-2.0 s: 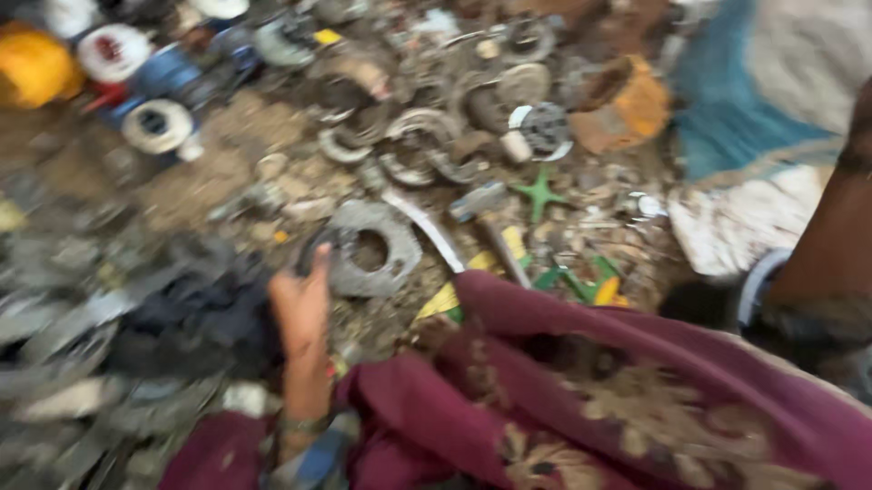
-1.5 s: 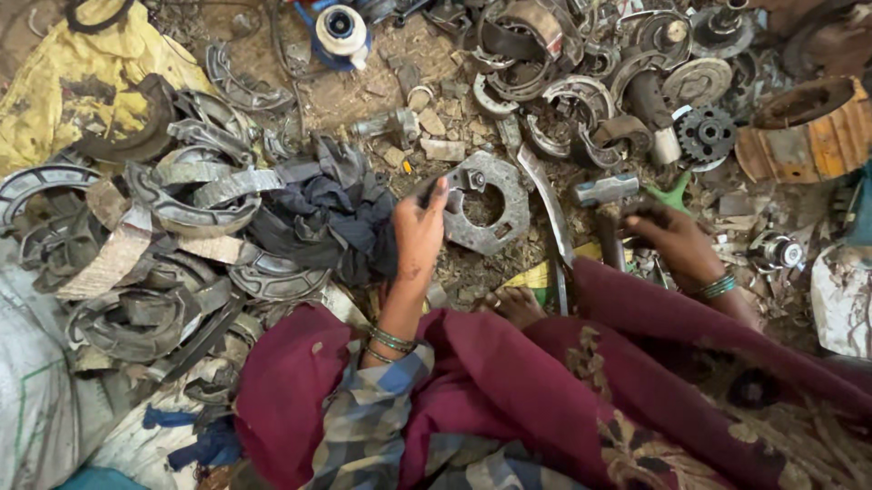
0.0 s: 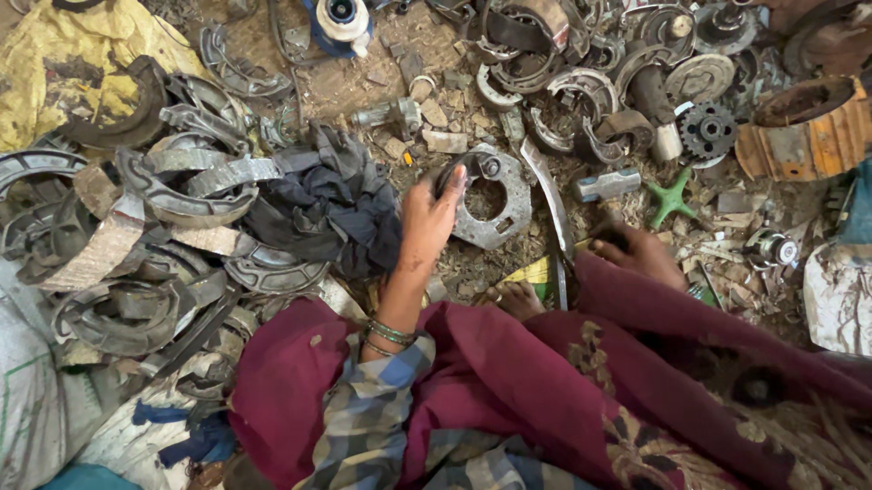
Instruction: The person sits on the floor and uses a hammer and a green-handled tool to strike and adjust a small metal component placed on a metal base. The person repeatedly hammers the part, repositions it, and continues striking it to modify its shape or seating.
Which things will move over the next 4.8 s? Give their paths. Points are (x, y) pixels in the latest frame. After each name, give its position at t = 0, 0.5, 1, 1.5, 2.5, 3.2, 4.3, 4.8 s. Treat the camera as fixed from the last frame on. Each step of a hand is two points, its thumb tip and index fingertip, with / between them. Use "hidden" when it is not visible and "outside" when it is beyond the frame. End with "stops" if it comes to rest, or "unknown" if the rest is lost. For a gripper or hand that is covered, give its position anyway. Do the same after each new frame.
curved dark metal lever with bolt: (452, 170) (454, 168) (444, 191) (452, 181) (502, 184) (524, 198) (512, 197) (544, 220)
green cross socket wrench: (670, 200) (670, 200) (670, 200) (673, 199) outside (778, 196) (716, 183) (784, 233)
left hand: (461, 171)/(457, 190) (460, 168)/(467, 189) (439, 168)/(447, 187) (455, 177)/(468, 191) (510, 189)/(519, 204) (527, 203)/(547, 208) (514, 202)/(536, 210) (543, 225)/(580, 234)
right hand: (601, 248)/(599, 238) (612, 233)/(611, 222) (702, 212)/(714, 197) (654, 215)/(685, 192) (590, 257)/(590, 238) (766, 208)/(725, 175) (731, 218)/(729, 153) (717, 237)/(789, 202)

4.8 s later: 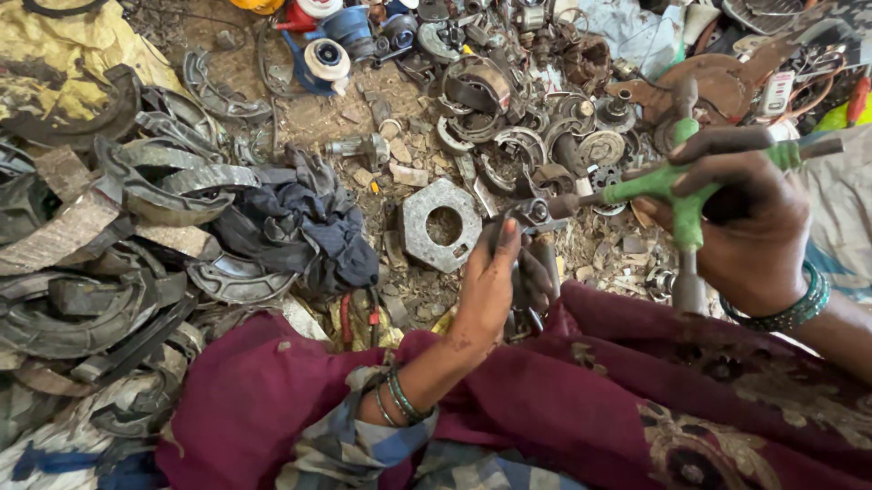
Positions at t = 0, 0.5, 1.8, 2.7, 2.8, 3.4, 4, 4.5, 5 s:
curved dark metal lever with bolt: (508, 220) (507, 228) (445, 193) (500, 215) (503, 216) (500, 214) (499, 216) (509, 233) (506, 237)
green cross socket wrench: (685, 184) (651, 192) (609, 202) (646, 275) (649, 277) (630, 276) (623, 275) (633, 281) (610, 289)
left hand: (509, 221)/(535, 235) (514, 231)/(540, 220) (462, 201)/(473, 207) (514, 228)/(510, 228) (518, 230)/(513, 229) (520, 223)/(510, 218) (514, 221)/(504, 230) (508, 211)/(514, 236) (507, 215)/(505, 254)
right hand: (641, 210)/(682, 178) (614, 215)/(636, 184) (716, 140)/(613, 176) (618, 260)/(559, 261) (621, 274)/(584, 273) (602, 282)/(564, 235) (593, 281)/(555, 243) (599, 288)/(567, 271) (581, 282)/(548, 274)

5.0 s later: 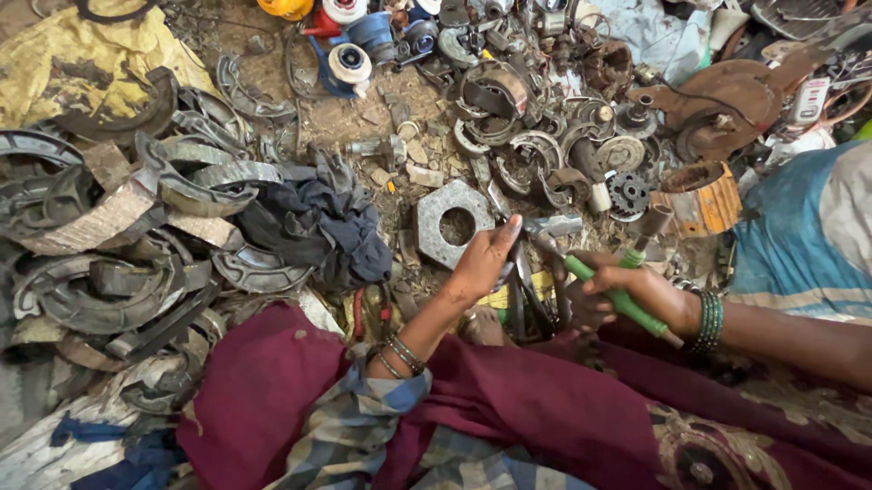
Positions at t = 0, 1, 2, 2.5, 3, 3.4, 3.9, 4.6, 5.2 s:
curved dark metal lever with bolt: (512, 238) (438, 119) (438, 119) (438, 119) (448, 80) (422, 86) (487, 101) (516, 123) (489, 135)
green cross socket wrench: (614, 293) (515, 225) (531, 235) (559, 232) (547, 233) stops
left hand: (517, 217)/(514, 256) (295, 155)/(340, 148) (423, 184)/(410, 177) (438, 216)/(420, 194) (437, 218)/(419, 197) (458, 213)/(433, 165) (482, 229)/(482, 197) stops
right hand: (588, 286)/(556, 277) (504, 221)/(483, 199) (519, 244)/(518, 200) (556, 254)/(569, 201) (487, 196)/(489, 173) (536, 202)/(527, 201) (562, 250)/(550, 240) (549, 272)/(538, 254) (547, 280)/(533, 263)

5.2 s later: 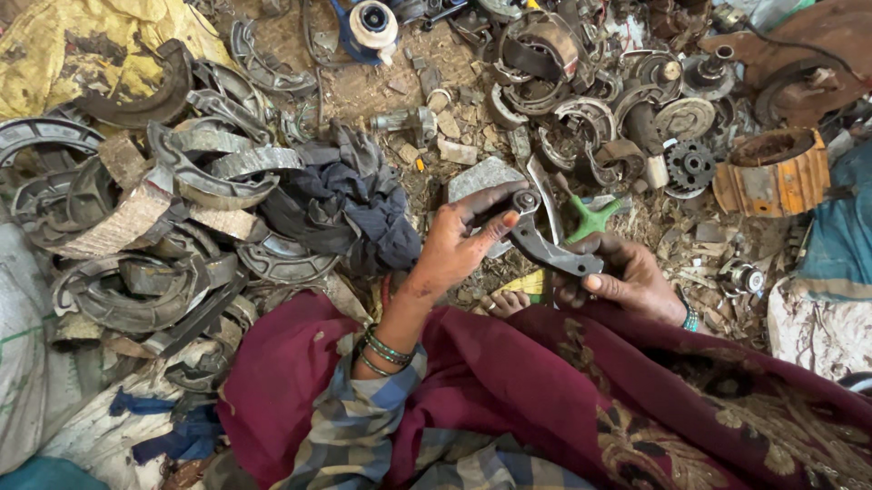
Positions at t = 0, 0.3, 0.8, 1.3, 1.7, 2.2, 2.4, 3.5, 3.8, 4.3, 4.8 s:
curved dark metal lever with bolt: (545, 250) (545, 252) (538, 256) (524, 255) (536, 251) (551, 250) (543, 243) (455, 176) stops
left hand: (519, 219)/(522, 187) (519, 219)/(523, 190) (521, 227)/(525, 192) (520, 223)/(523, 202) (518, 225)/(523, 205) (523, 244)/(531, 214) (519, 226)/(522, 193) (450, 172)/(458, 176) (459, 174)/(454, 188) (460, 177)/(441, 187) (462, 171)/(439, 180)
right hand: (590, 282)/(575, 260) (594, 285)/(575, 262) (572, 290)/(562, 260) (549, 298)/(534, 265) (547, 295)/(531, 264) (545, 297)/(528, 277) (551, 297)/(538, 272) (550, 317)/(543, 275) (565, 312)/(551, 277) (580, 305)/(589, 288) (606, 290)/(637, 242)

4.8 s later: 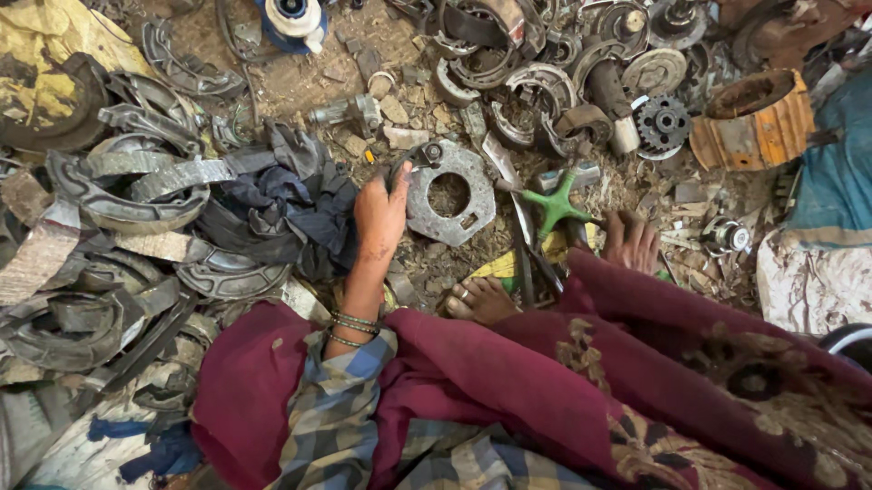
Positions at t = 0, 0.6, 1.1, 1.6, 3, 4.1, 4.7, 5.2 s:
green cross socket wrench: (556, 204) (621, 194) (637, 181) stops
hammer with blue-grey head: (572, 201) (572, 201) (572, 201) (579, 188) (534, 160) (484, 179) (502, 171) (477, 170)
left hand: (412, 157)/(394, 168) (411, 157)/(399, 166) (415, 157)/(404, 171) (417, 152)/(403, 173) (411, 146)/(404, 161) (419, 153)/(410, 163) (409, 144)/(404, 152) (408, 144)/(404, 151)
right hand: (581, 265)/(609, 212) (638, 199)/(642, 199) (593, 226)/(603, 224) (584, 242)/(594, 240) (517, 209)/(526, 178) (513, 213)/(519, 216) (525, 220)/(532, 198) (518, 216)/(522, 202)

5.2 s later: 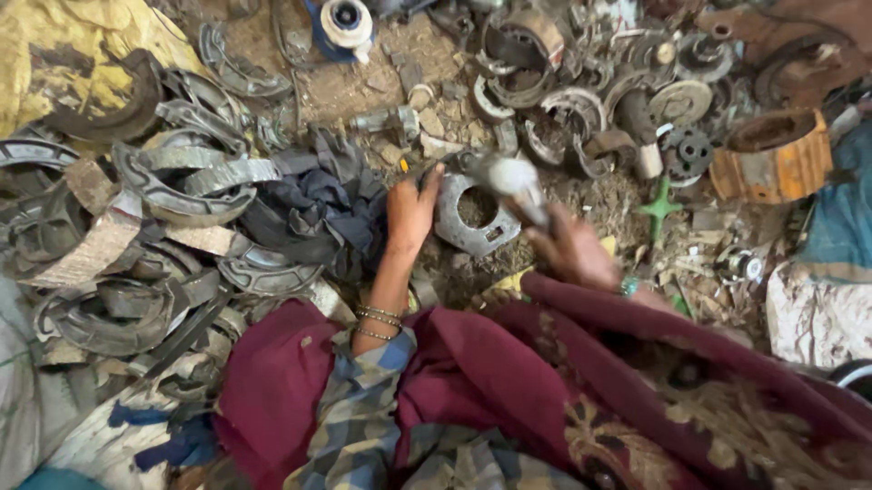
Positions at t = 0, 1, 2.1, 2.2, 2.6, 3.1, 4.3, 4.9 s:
hammer with blue-grey head: (511, 188) (577, 155) (575, 162) (646, 163) (549, 169) (539, 179) (539, 188) (521, 191)
left hand: (445, 159)/(438, 164) (452, 171)/(436, 171) (452, 168)/(435, 177) (450, 167)/(439, 170) (450, 166)/(434, 170) (455, 163)/(440, 171) (437, 156)/(430, 176) (441, 154)/(426, 180)
right hand: (544, 235)/(547, 221) (583, 216)/(581, 205) (586, 220)/(588, 206) (620, 228)/(610, 214) (567, 222)/(573, 215) (551, 227)/(564, 204) (550, 232)/(559, 212) (548, 235)/(551, 216)

